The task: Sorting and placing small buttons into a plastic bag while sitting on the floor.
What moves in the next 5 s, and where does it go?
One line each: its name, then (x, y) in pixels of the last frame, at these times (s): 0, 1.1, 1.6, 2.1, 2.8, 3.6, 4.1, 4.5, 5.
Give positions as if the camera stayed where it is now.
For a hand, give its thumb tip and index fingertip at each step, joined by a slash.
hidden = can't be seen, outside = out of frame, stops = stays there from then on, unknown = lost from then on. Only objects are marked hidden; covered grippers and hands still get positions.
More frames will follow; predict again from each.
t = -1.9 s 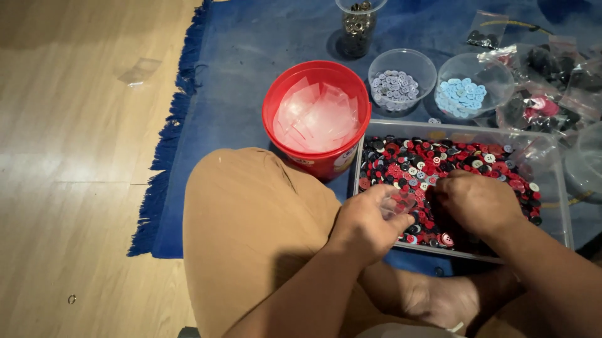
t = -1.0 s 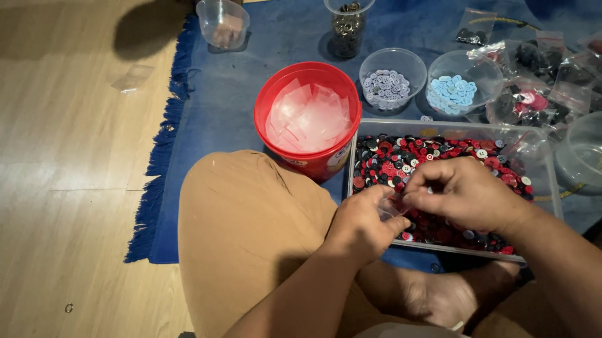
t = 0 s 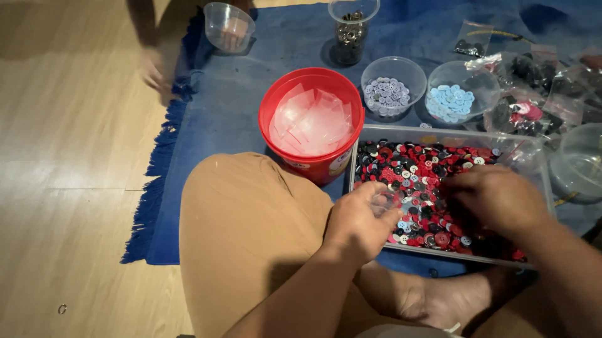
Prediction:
small clear plastic zip bag: (387, 203) (406, 201) (392, 201) (394, 205) (398, 204) (395, 205) (397, 205) (400, 210) (392, 216)
left hand: (395, 215)/(386, 192) (409, 222)/(404, 188) (405, 218)/(393, 189) (406, 222)/(396, 196) (405, 222)/(397, 194) (405, 225)/(396, 197) (406, 225)/(397, 196) (404, 230)/(396, 196) (398, 231)/(397, 207)
right hand: (464, 196)/(450, 184) (436, 185)/(428, 188) (444, 218)/(436, 208) (461, 197)/(448, 192) (444, 188)/(439, 184) (443, 195)/(446, 197) (480, 186)/(476, 185) (450, 193)/(437, 192) (412, 217)/(395, 217)

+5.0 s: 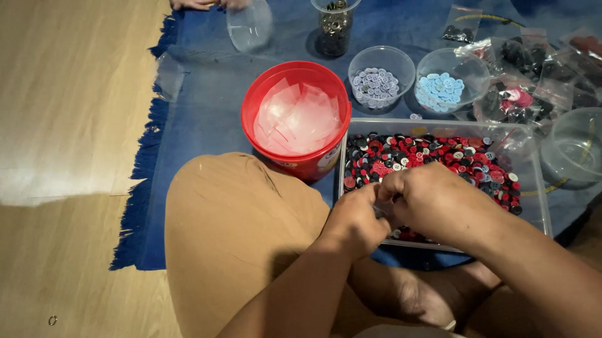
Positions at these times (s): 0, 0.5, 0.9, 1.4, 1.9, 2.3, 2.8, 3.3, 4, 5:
right hand: (403, 209)/(386, 210) (467, 187)/(459, 170) (466, 168)/(458, 171) (472, 172)/(466, 171) (440, 203)/(434, 187) (448, 172)/(445, 176) (405, 192)/(397, 193) (400, 206)/(393, 200) (457, 176)/(444, 177) (400, 200)/(392, 194)

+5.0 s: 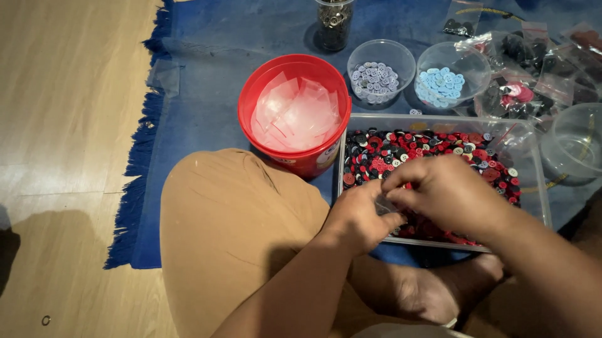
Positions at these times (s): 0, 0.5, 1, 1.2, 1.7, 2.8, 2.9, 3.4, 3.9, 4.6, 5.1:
right hand: (397, 198)/(389, 192) (473, 175)/(468, 167) (429, 186)/(419, 175) (426, 183)/(425, 178) (399, 200)/(394, 200) (453, 179)/(455, 165) (453, 176)/(454, 164) (460, 167)/(458, 172) (457, 169)/(451, 176) (467, 171)/(469, 165) (446, 181)/(448, 184)

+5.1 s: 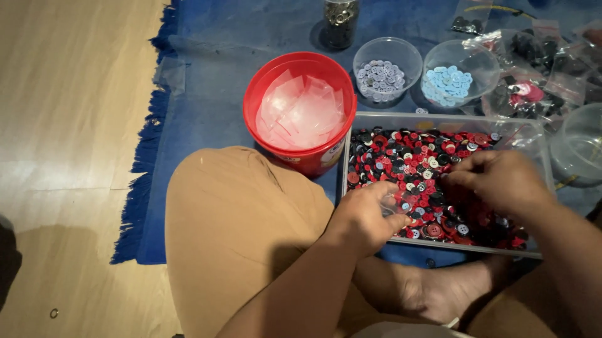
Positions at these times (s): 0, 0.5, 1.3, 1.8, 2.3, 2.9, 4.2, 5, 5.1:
right hand: (454, 180)/(455, 184) (430, 194)/(427, 187) (409, 214)/(400, 211) (487, 200)/(486, 187) (477, 205)/(476, 205) (487, 183)/(483, 185) (460, 208)/(452, 202) (468, 172)/(459, 175) (456, 180)/(452, 179)

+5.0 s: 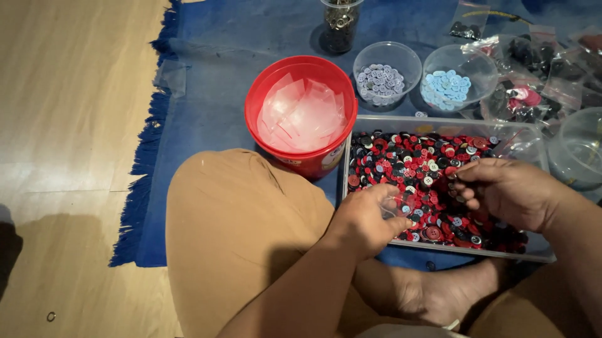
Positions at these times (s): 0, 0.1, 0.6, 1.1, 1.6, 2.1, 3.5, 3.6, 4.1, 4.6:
right hand: (466, 173)/(458, 176) (454, 181)/(450, 180) (413, 212)/(393, 209) (468, 193)/(453, 184) (455, 190)/(445, 178) (416, 203)/(409, 196) (455, 199)/(453, 202) (465, 194)/(468, 199) (423, 215)/(419, 212) (437, 198)/(439, 202)

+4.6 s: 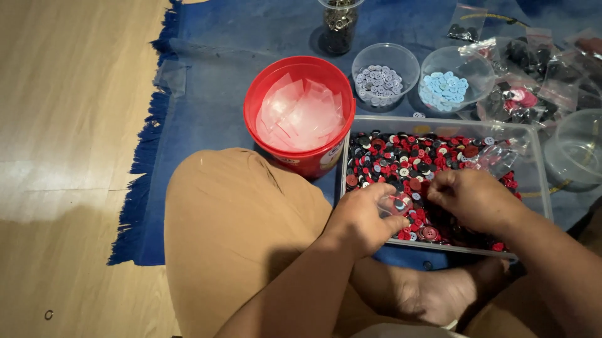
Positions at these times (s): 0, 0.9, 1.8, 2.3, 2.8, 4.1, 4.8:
small clear plastic zip bag: (395, 204) (396, 202) (389, 204) (411, 190) (398, 192) (402, 188) hidden
left hand: (401, 222)/(393, 194) (402, 222)/(395, 194) (392, 220)/(399, 192) (413, 224)/(403, 200) (393, 197)/(392, 185) (406, 191)/(393, 186) (308, 140)/(303, 138)
right hand: (436, 198)/(438, 202) (472, 172)/(468, 176) (398, 210)/(391, 211) (443, 186)/(437, 185) (429, 193)/(420, 192) (422, 183)/(411, 183) (479, 141)/(481, 128)

